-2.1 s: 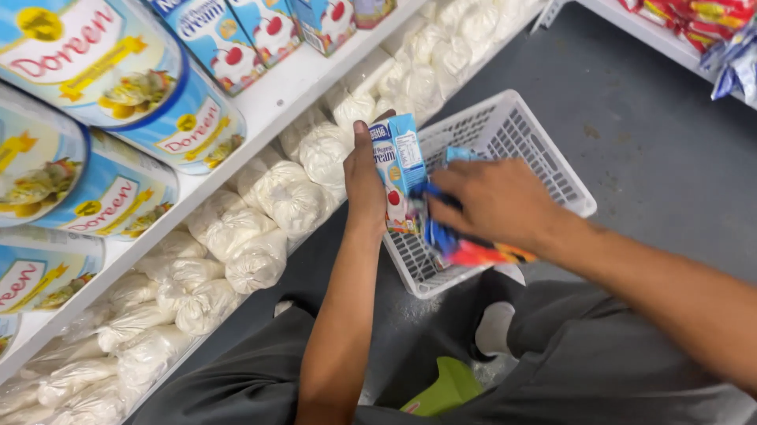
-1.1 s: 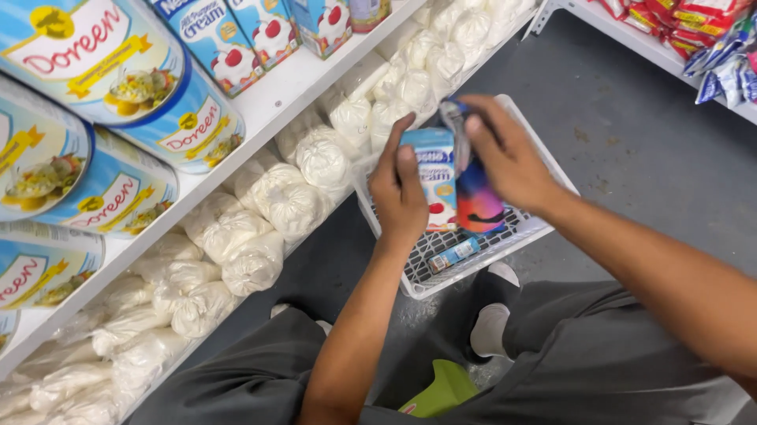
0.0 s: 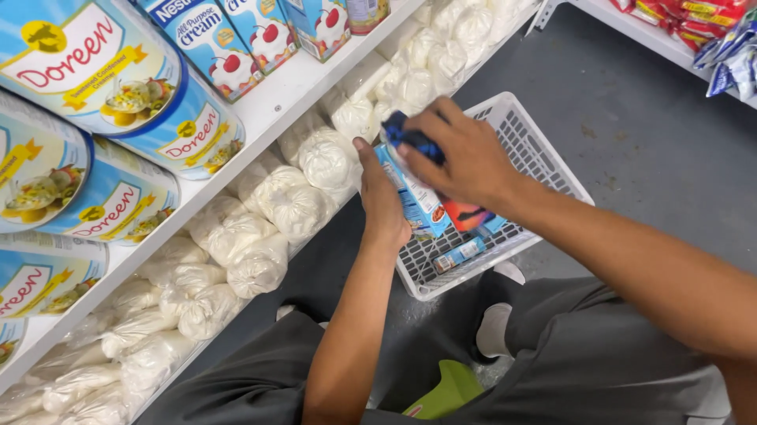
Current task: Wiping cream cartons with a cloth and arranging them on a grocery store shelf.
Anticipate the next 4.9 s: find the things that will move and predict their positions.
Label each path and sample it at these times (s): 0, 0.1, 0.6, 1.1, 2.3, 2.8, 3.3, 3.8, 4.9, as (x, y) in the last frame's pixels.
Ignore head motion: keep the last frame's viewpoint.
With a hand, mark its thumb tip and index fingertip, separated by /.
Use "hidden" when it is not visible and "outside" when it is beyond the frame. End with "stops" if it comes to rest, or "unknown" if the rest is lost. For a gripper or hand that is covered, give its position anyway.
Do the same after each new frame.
multicolored cloth: (440, 177) (424, 194) (409, 200) (453, 189) (463, 144) (475, 198) (457, 174) (432, 156) (431, 153)
blue Nestle cream carton: (414, 195) (389, 175) (383, 166) (422, 207) (423, 180) (433, 223) (439, 226) (433, 219) (405, 188)
left hand: (354, 132)/(389, 125) (332, 132)/(374, 118) (338, 122)/(383, 124) (377, 134)/(423, 160) (424, 153)/(429, 153) (410, 129)/(424, 142) (402, 134)/(415, 139) (397, 138)/(436, 163) (329, 155)/(386, 142)
right hand: (404, 158)/(404, 137) (401, 195)/(406, 177) (398, 204)/(409, 184) (422, 156)/(419, 132) (453, 107)/(483, 100) (439, 195)/(428, 158) (448, 158)/(431, 113) (426, 146)/(424, 152) (436, 193)/(425, 148)

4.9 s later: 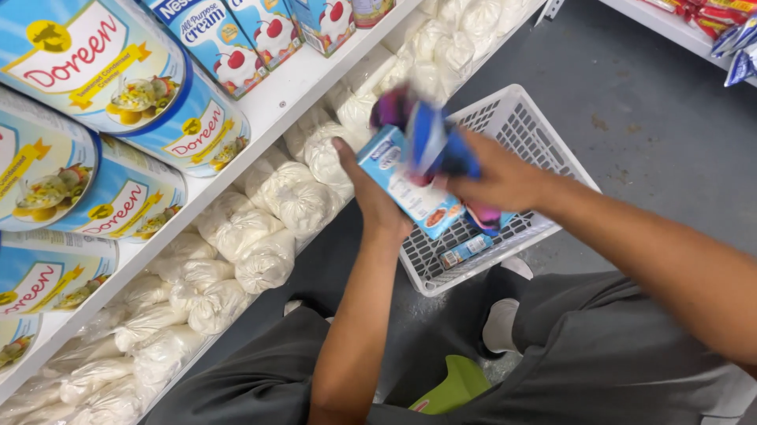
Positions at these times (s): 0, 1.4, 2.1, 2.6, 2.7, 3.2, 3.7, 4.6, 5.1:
multicolored cloth: (435, 148) (475, 190) (479, 187) (450, 196) (467, 167) (440, 187) (422, 147) (416, 162) (437, 173)
blue Nestle cream carton: (409, 183) (434, 191) (450, 198) (391, 164) (431, 174) (401, 160) (416, 183) (400, 187) (411, 160)
left hand: (332, 151)/(390, 136) (413, 145)/(402, 132) (415, 156)/(425, 146) (372, 145)/(359, 125) (414, 154)/(382, 127) (371, 156)/(392, 139) (384, 150)/(372, 126) (403, 176)/(382, 146) (411, 163)/(401, 130)
right hand: (441, 188)/(430, 143) (445, 137)/(450, 131) (451, 146)/(460, 152) (438, 177)/(438, 159) (451, 138)/(455, 125) (437, 187)/(425, 165) (437, 188)/(406, 144) (410, 195)/(407, 137) (422, 203)/(420, 150)

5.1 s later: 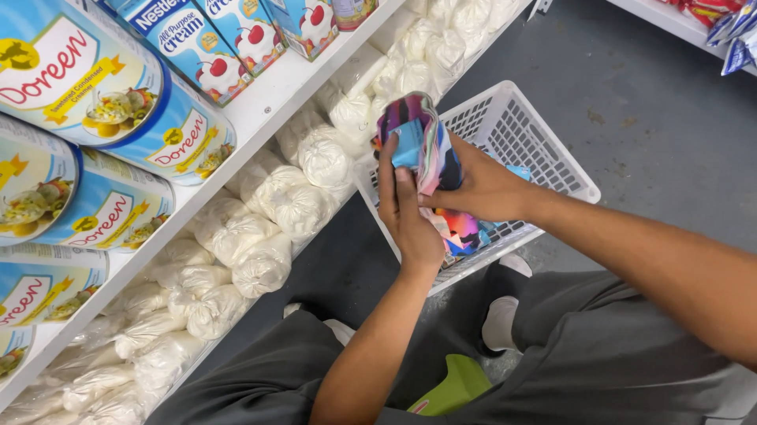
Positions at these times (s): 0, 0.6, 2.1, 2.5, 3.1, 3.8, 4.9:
multicolored cloth: (435, 171) (459, 204) (465, 175) (460, 163) (422, 159) (420, 165) (459, 205)
blue Nestle cream carton: (408, 159) (354, 163) (438, 199) (420, 199) (395, 188) (382, 141) (388, 136)
left hand: (408, 162)/(396, 129) (295, 159)/(293, 131) (471, 221)/(438, 163) (437, 160)/(384, 92) (347, 174)/(355, 143) (383, 149)/(358, 131) (387, 143)/(353, 120)
right hand: (421, 202)/(418, 148) (452, 211)/(440, 187) (447, 186)/(451, 163) (445, 183)/(432, 143) (424, 193)/(417, 168) (427, 202)/(416, 149) (414, 123)/(403, 82)

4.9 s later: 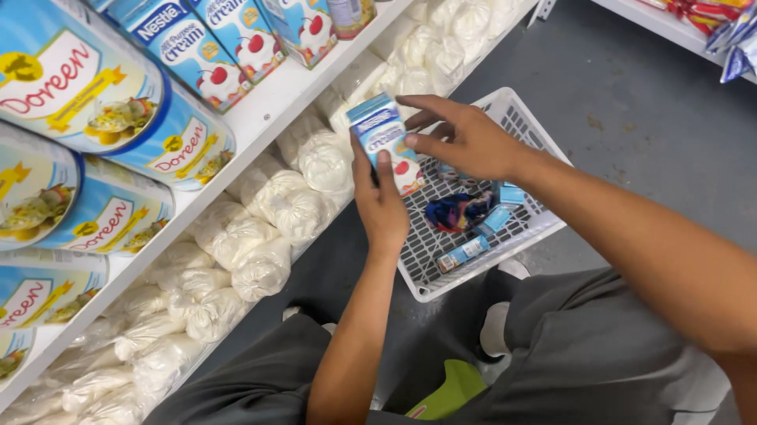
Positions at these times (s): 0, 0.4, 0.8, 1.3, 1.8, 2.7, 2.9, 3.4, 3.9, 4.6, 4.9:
multicolored cloth: (457, 211) (457, 211) (457, 211) (457, 211) (453, 211) (468, 224) (447, 207) (436, 175) (435, 193) (486, 172) (393, 163)
blue Nestle cream carton: (387, 146) (287, 56) (274, 42) (279, 64) stops
blue Nestle cream carton: (496, 220) (496, 220) (496, 220) (496, 220) (496, 220) (444, 182) (422, 185) (416, 191) (426, 194) (466, 205) (385, 210)
left hand: (385, 153)/(353, 131) (295, 93)/(236, 53) (270, 57)/(250, 51) (361, 120)/(356, 114) (501, 235)/(487, 205) (428, 163)/(412, 154) (413, 166)/(393, 164) (398, 173)/(391, 173) (415, 188)/(407, 166) (441, 183)/(448, 166) (386, 167)/(384, 157)
right hand: (411, 135)/(401, 96) (315, 61)/(299, 8) (293, 27)/(298, 18) (418, 113)/(431, 111) (513, 196)/(512, 193) (460, 163)/(459, 187) (427, 185)/(433, 189) (417, 157)/(420, 126) (403, 184)/(398, 140) (454, 101)/(474, 100) (404, 250)/(379, 204)

